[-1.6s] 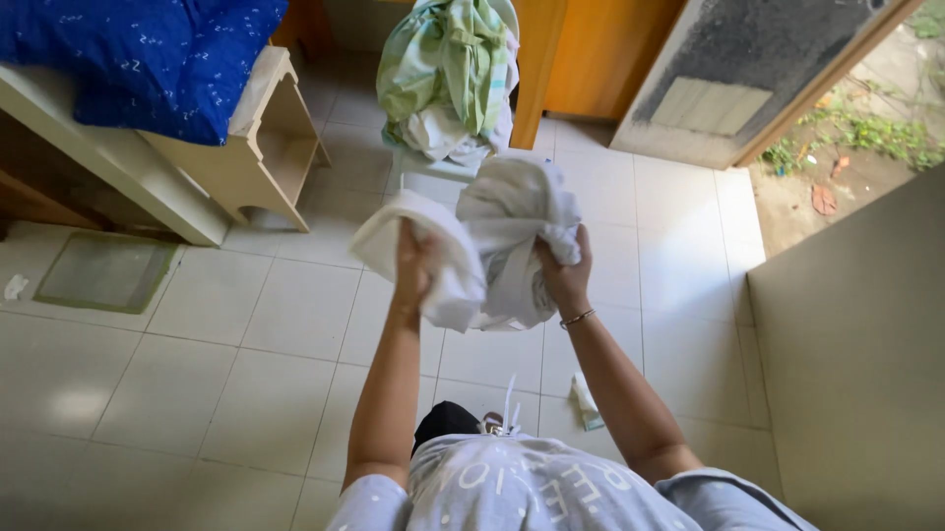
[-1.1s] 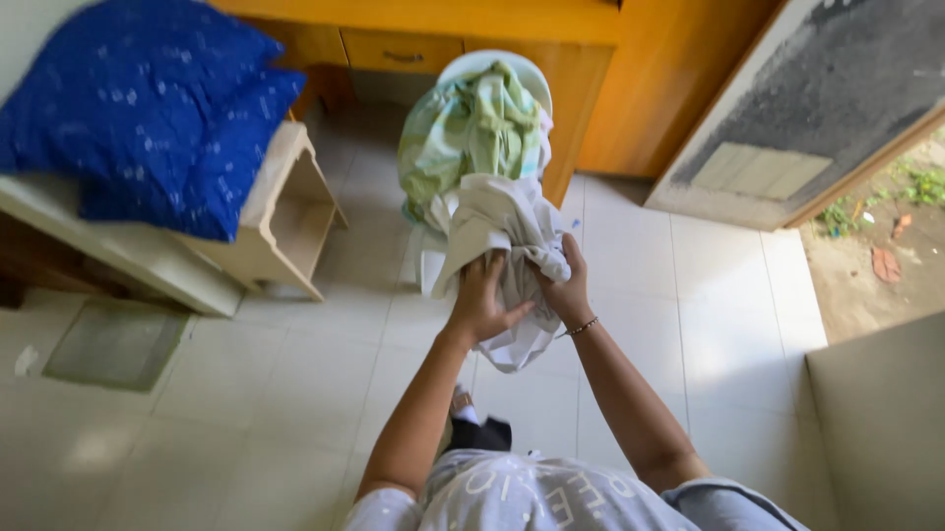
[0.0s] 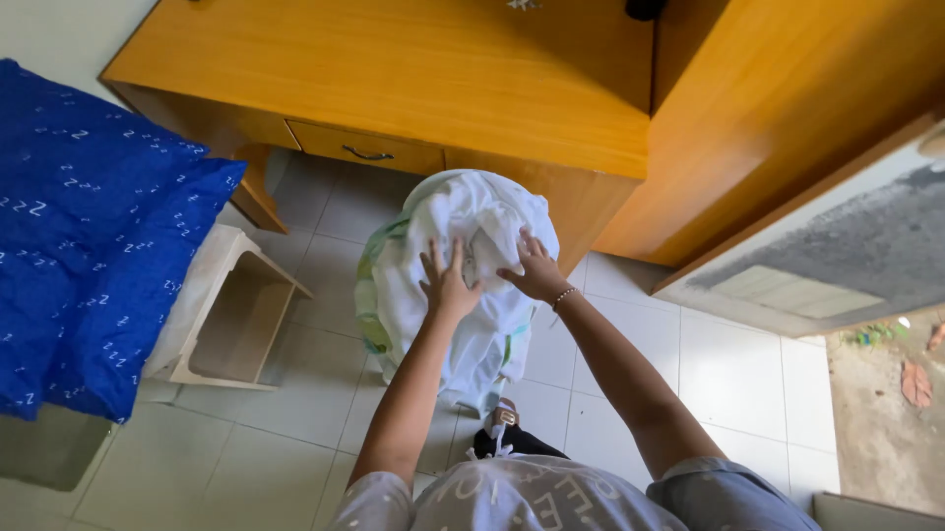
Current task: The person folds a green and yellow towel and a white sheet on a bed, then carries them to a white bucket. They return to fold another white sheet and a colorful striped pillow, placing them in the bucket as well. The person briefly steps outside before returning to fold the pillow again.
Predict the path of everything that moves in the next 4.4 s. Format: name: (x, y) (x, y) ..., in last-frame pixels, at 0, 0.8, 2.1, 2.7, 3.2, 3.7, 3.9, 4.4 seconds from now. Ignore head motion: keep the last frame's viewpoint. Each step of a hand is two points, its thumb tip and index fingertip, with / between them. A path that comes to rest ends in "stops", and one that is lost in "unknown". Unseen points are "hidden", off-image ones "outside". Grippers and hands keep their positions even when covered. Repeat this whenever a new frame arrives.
left hand: (479, 281)/(450, 239) (422, 300)/(420, 289) outside outside outside outside outside outside
right hand: (499, 275)/(517, 231) (480, 281)/(500, 243) outside outside outside outside outside outside

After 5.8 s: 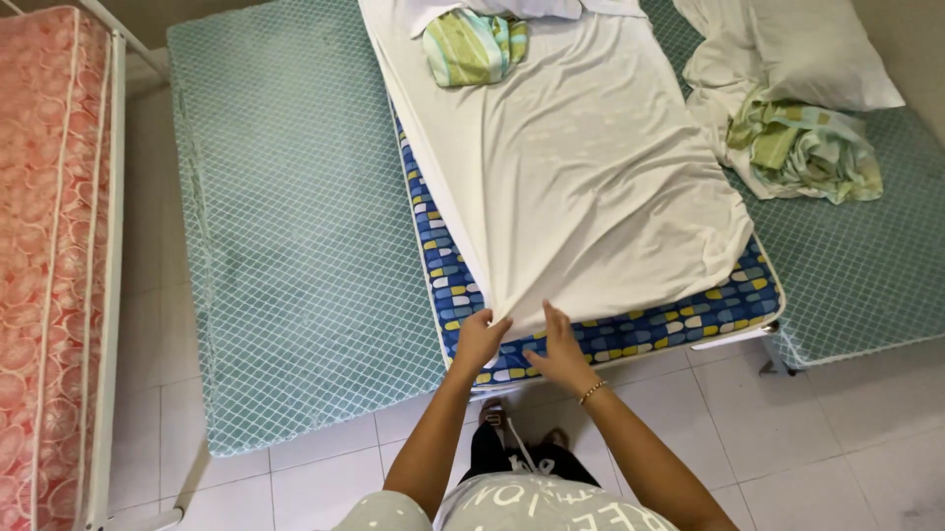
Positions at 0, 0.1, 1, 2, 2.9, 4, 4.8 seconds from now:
white fitted bed sheet: (569, 177) (570, 166) (596, 170) (553, 218) (570, 311) (565, 334) (562, 343)
green and yellow patterned towel: (472, 47) (472, 47) (472, 47) (472, 47) (472, 47) (472, 47) (502, 262)
left hand: (509, 321)/(494, 327) (515, 320)/(502, 333) (568, 306)/(544, 252) (526, 334)/(558, 328) (499, 353)/(501, 328) (509, 300)/(499, 297) (487, 304)/(487, 302)
right hand: (526, 353)/(546, 302) (527, 342)/(551, 285) (603, 323)/(590, 317) (537, 263)/(533, 268) (580, 369)/(574, 365) (538, 292)/(536, 280) (539, 246)/(533, 248)

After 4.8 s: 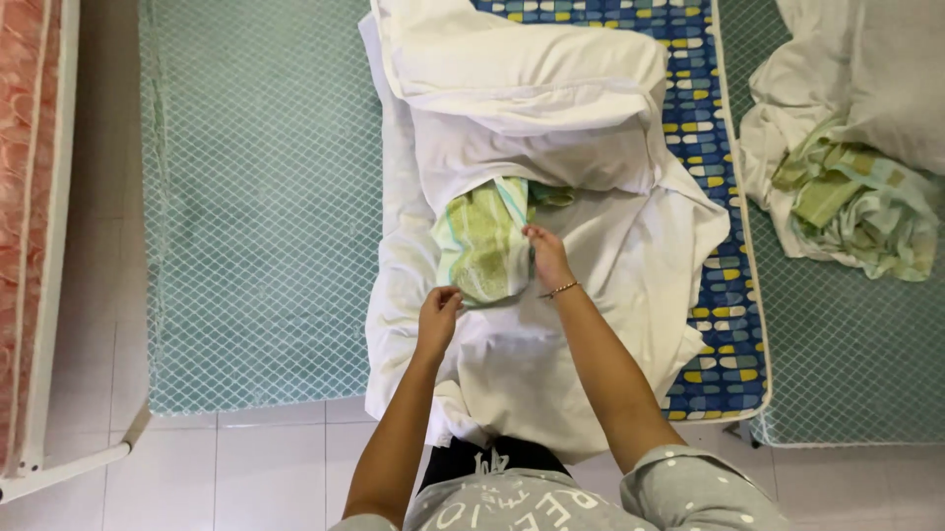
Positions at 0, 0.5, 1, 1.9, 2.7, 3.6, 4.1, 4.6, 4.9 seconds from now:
green and yellow patterned towel: (487, 239) (524, 258) (508, 281) (737, 444) outside outside outside outside outside
left hand: (457, 294)/(459, 290) (497, 314)/(479, 265) (409, 162)/(419, 159) (588, 312)/(611, 281) outside outside outside outside outside
right hand: (528, 232)/(521, 233) (577, 216)/(583, 219) (653, 222)/(673, 208) (721, 465)/(813, 450) outside outside outside outside outside

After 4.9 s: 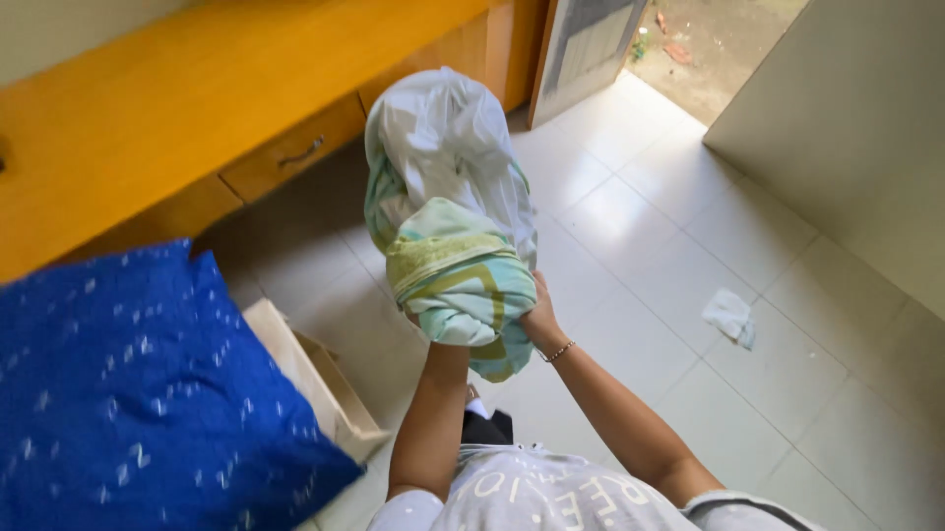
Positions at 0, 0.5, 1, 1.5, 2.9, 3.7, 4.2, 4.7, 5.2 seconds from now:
green and yellow patterned towel: (461, 283) (459, 133) (426, 189) (419, 198) (402, 180) (411, 195) (379, 191) (379, 191) hidden
left hand: (408, 258)/(426, 232) (389, 159)/(399, 156) (442, 183)/(416, 156) (438, 194)/(409, 170) (384, 151)/(348, 141) (408, 192)/(386, 175) (348, 219)/(348, 213) outside outside
right hand: (504, 297)/(506, 273) (503, 110)/(522, 86) (465, 175)/(447, 149) (462, 180)/(440, 148) (438, 95)/(427, 81) (459, 156)/(452, 136) (415, 169)/(399, 156) (298, 423)/(253, 421) outside

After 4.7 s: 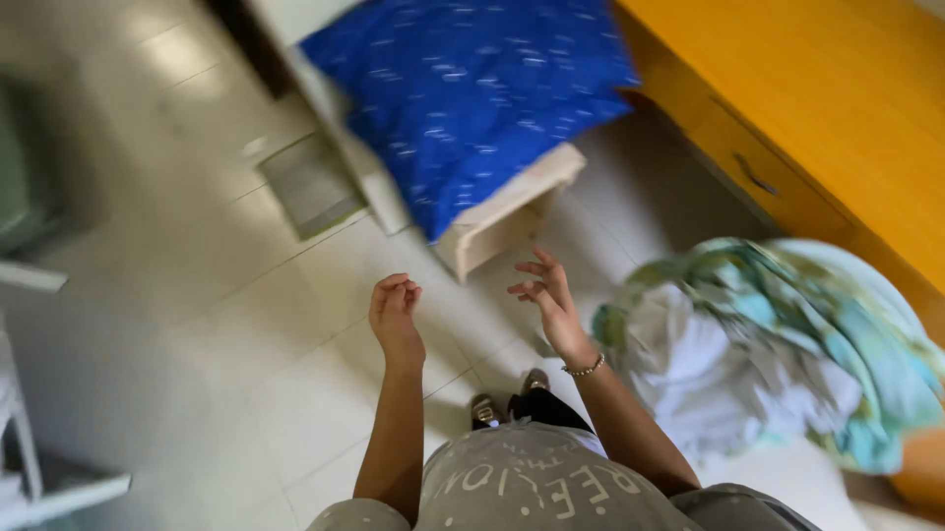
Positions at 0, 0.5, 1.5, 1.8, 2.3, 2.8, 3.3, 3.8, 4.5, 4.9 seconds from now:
left hand: (401, 284)/(404, 278) (205, 381)/(209, 374) outside outside outside outside outside outside outside outside
right hand: (533, 281)/(537, 246) (287, 320)/(276, 289) outside/(7, 441) outside outside outside outside outside outside outside

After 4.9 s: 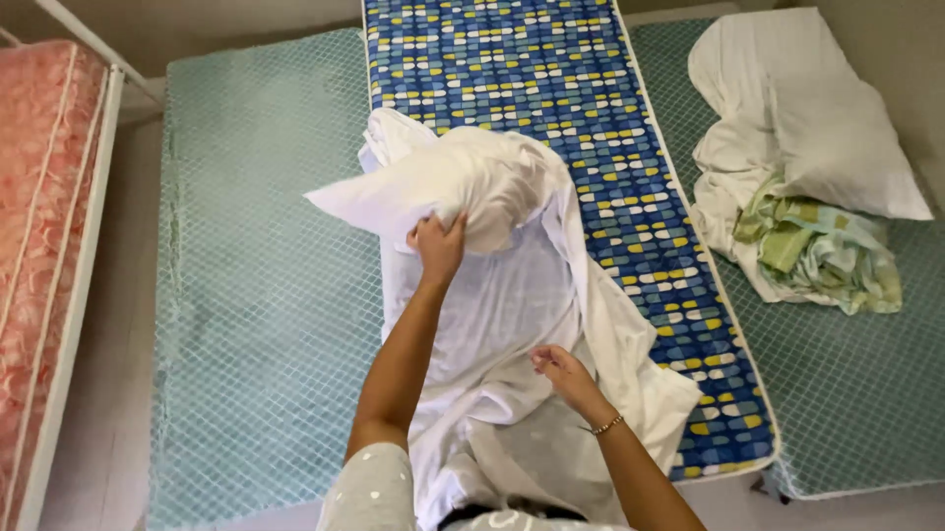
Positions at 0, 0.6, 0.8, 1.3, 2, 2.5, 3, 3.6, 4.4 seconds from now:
white pillowcase: (443, 189) (508, 363) (523, 353) (524, 343) (476, 343) (480, 353) (494, 366) (491, 432) (531, 446)
colorful striped pillow: hidden hidden hidden hidden (477, 362) (465, 376) (470, 414) (496, 464) (524, 401)
left hand: (463, 217)/(456, 217) (558, 268)/(536, 253) (539, 346)/(533, 308) (486, 417)/(446, 410) (481, 385)/(417, 372) (535, 368)/(500, 323) (556, 374)/(546, 341) (560, 411)/(573, 398) (595, 338)/(607, 316)
right hand: (539, 362)/(531, 357) (558, 438)/(559, 383) (558, 418)/(561, 394) (569, 426)/(570, 432) (570, 318)/(559, 294) (583, 350)/(567, 342) (569, 355)/(570, 329) (582, 351)/(576, 325) (625, 333)/(619, 344)

